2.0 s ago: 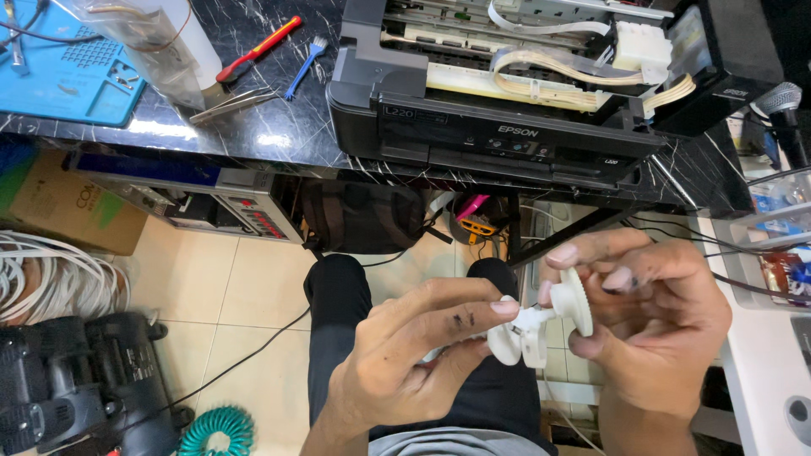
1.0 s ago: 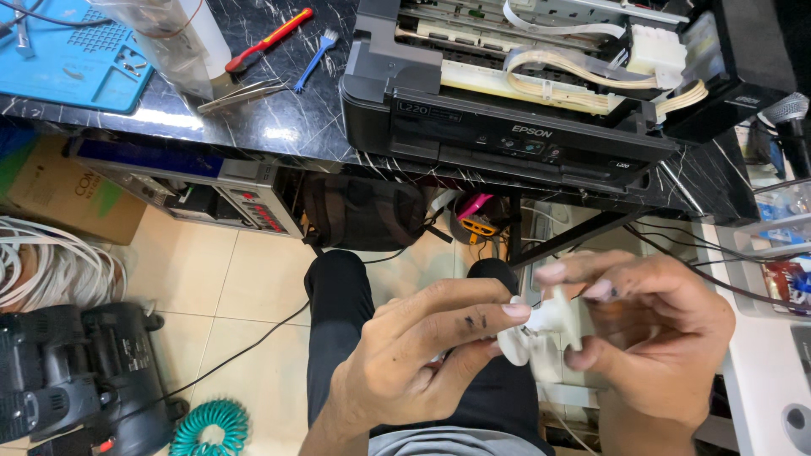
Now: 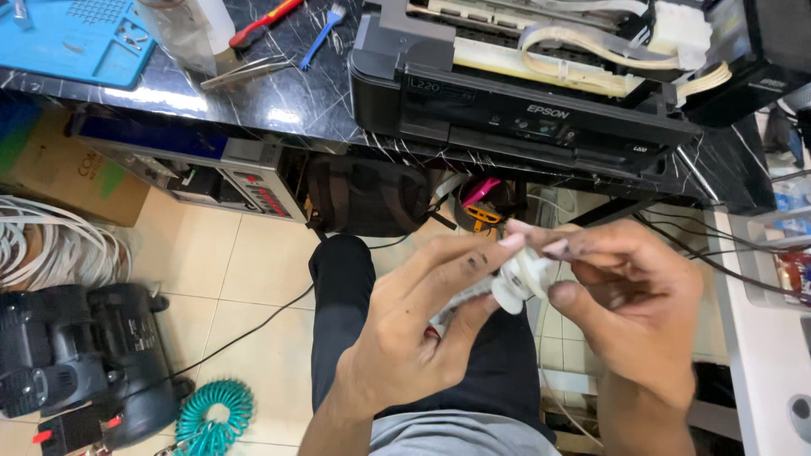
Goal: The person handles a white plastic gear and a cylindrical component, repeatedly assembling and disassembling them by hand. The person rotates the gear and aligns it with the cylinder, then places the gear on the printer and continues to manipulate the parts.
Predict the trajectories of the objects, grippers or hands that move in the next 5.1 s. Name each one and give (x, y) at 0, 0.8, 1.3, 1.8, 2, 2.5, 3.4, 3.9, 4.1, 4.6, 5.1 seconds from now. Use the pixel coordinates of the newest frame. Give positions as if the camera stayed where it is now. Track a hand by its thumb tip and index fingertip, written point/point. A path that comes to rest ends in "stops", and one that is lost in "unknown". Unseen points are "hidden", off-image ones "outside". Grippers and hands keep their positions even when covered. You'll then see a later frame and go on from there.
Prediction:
white plastic gear: (533, 271) (503, 233) (513, 237) (567, 290) (534, 302) (288, 221) (321, 264) (336, 276) (325, 283) (305, 275) (256, 266)
white cylindrical roller shaft: (488, 293) (466, 259) (477, 267) (537, 345) (505, 359) (274, 255) (317, 273) (338, 281) (327, 287) (308, 282) (258, 282)
white plastic ring: hidden hidden hidden hidden hidden hidden hidden (413, 261) (413, 262) (346, 270) (305, 262)
left hand: (490, 290)/(506, 245) (479, 257)/(489, 213) (501, 263)/(511, 225) (570, 343)/(566, 283) (537, 357)/(525, 294) (288, 245)/(259, 217) (323, 271)/(310, 261) (343, 280)/(334, 272) (335, 291)/(321, 278) (313, 280)/(298, 273) (263, 280)/(244, 266)
right hand: (550, 287)/(564, 257) (517, 240)/(526, 214) (532, 236)/(531, 212) (598, 284)/(574, 241) (563, 294)/(539, 246) (301, 209)/(305, 198) (338, 256)/(342, 255) (417, 274)/(422, 267) (401, 262)/(415, 254) (334, 270)/(335, 270) (298, 261)/(299, 256)

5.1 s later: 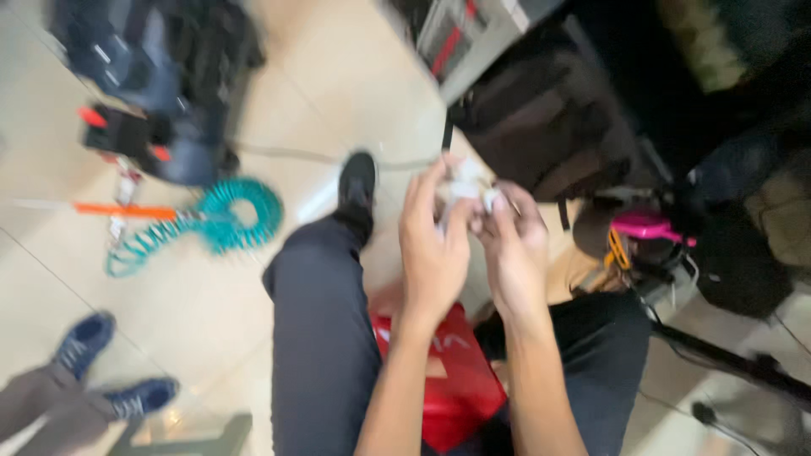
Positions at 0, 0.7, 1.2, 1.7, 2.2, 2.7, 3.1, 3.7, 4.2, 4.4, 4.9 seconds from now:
white plastic gear: (469, 174) outside hidden hidden hidden hidden outside hidden hidden hidden hidden
white cylindrical roller shaft: (454, 196) outside outside hidden outside outside outside outside outside outside hidden
white plastic ring: (494, 200) outside outside outside outside outside outside outside outside outside outside
left hand: (463, 200)/(452, 160) outside unknown
right hand: (500, 199)/(497, 188) outside outside outside outside outside outside unknown

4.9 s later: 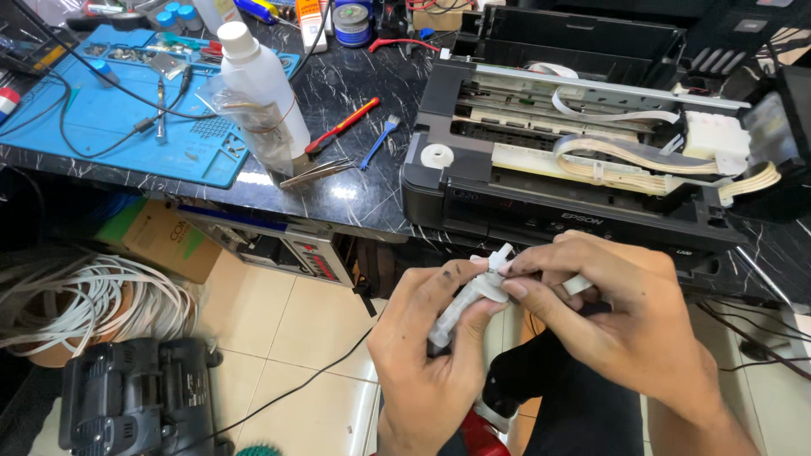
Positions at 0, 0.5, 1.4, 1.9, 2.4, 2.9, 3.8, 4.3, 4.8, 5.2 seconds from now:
white cylindrical roller shaft: (468, 299) (526, 328) (508, 332) (535, 359) (542, 374) (536, 364) (559, 416) (558, 431) (566, 433) (553, 421)
white plastic ring: (578, 284) (631, 336) (661, 285) (608, 307) (608, 334) (569, 321) (595, 374) (601, 403) (613, 406) (671, 408)
left hand: (491, 295)/(480, 265) (532, 333)/(522, 313) (566, 337)/(517, 297) (603, 367)/(554, 322) (609, 373)/(559, 339) (597, 365)/(550, 329) (627, 412)/(568, 384) outside/(571, 390) (607, 438)/(577, 399) outside/(560, 368)
right hand: (512, 282)/(513, 273) (555, 339)/(560, 312) (640, 295)/(685, 271) (598, 301)/(624, 291) (599, 335)/(596, 302) (595, 344)/(591, 326) (611, 386)/(626, 364) (629, 406)/(640, 372) (637, 415)/(650, 385) (694, 437)/(712, 393)

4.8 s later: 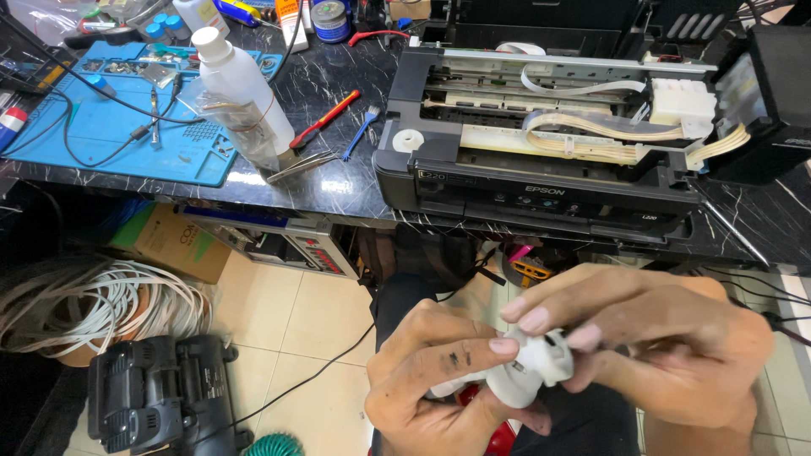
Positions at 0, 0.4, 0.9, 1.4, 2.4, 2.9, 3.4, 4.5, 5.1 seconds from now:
white cylindrical roller shaft: (494, 377) (488, 369) (483, 335) (490, 347) (490, 338) (492, 347) (496, 292) (497, 346) (497, 329)
white plastic ring: (549, 356) (589, 350) (556, 322) (535, 334) (529, 345) (509, 346) (514, 260) (520, 338) (508, 299)
left hand: (531, 379)/(505, 346) (531, 423)/(497, 323) (463, 333)/(492, 296) (484, 318)/(516, 298) (520, 360)/(509, 340) (465, 317)/(529, 357) (477, 252)/(508, 252) (481, 325)/(497, 319) (484, 306)/(498, 300)
right hand: (572, 363)/(580, 334) (610, 374)/(621, 333) (581, 335)/(603, 306) (565, 342)/(553, 310) (574, 378)/(550, 311) (513, 402)/(546, 320) (502, 280)/(526, 255) (537, 346)/(556, 328) (536, 308)/(544, 294)

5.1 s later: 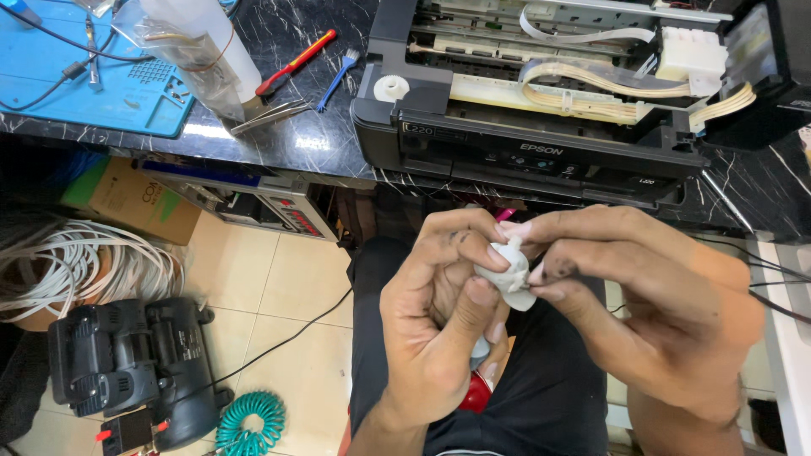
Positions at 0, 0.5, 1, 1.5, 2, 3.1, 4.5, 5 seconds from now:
white cylindrical roller shaft: (497, 304) (483, 318) (488, 314) (486, 321) (477, 329) (468, 297) (475, 303) (477, 309)
white plastic ring: (509, 270) (499, 284) (493, 285) (497, 297) (491, 298) (485, 265) (495, 274) (493, 283)
left hand: (483, 279)/(498, 271) (468, 282)/(489, 271) (490, 302)/(486, 277) (510, 316)/(492, 284) (495, 316)/(489, 285) (488, 284)/(482, 259) (497, 292)/(490, 267) (499, 300)/(483, 275)
right hand: (539, 280)/(548, 264) (538, 274)/(540, 274) (549, 304)/(532, 278) (587, 316)/(544, 300) (546, 329)/(522, 315) (519, 267)/(517, 254) (543, 268)/(548, 293) (553, 305)/(541, 303)

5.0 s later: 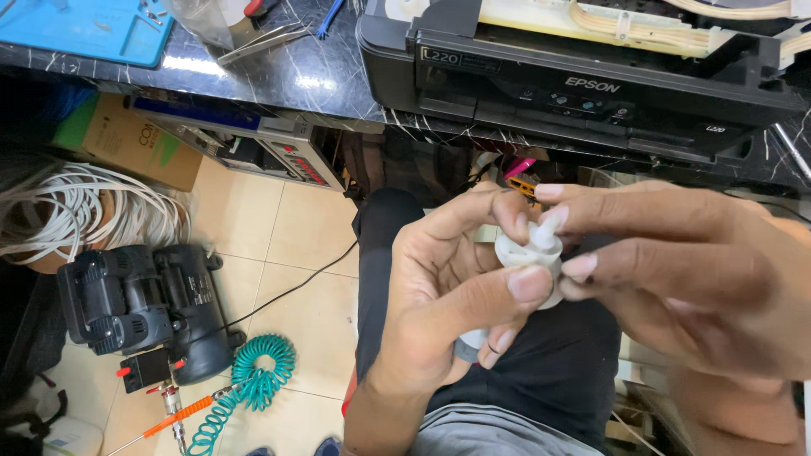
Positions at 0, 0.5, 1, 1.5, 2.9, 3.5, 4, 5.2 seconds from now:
white cylindrical roller shaft: (511, 288) (512, 280) (519, 279) (529, 301) (533, 310) (527, 282) (530, 296) (544, 335)
white plastic ring: (527, 253) (536, 236) (540, 235) (552, 260) (559, 279) (543, 252) (542, 270) (558, 315)
left hand: (540, 278)/(519, 246) (552, 258)/(539, 231) (554, 253)/(538, 233) (547, 282)/(548, 250) (547, 292)/(553, 266) (551, 270)/(545, 246) (546, 293)/(540, 261) (573, 349)/(551, 305)
right hand: (594, 279)/(582, 276) (602, 285)/(575, 242) (583, 262)/(584, 234) (583, 271)/(624, 282) (615, 331)/(591, 301) (588, 274)/(577, 268) (605, 287)/(589, 273) (638, 395)/(584, 340)

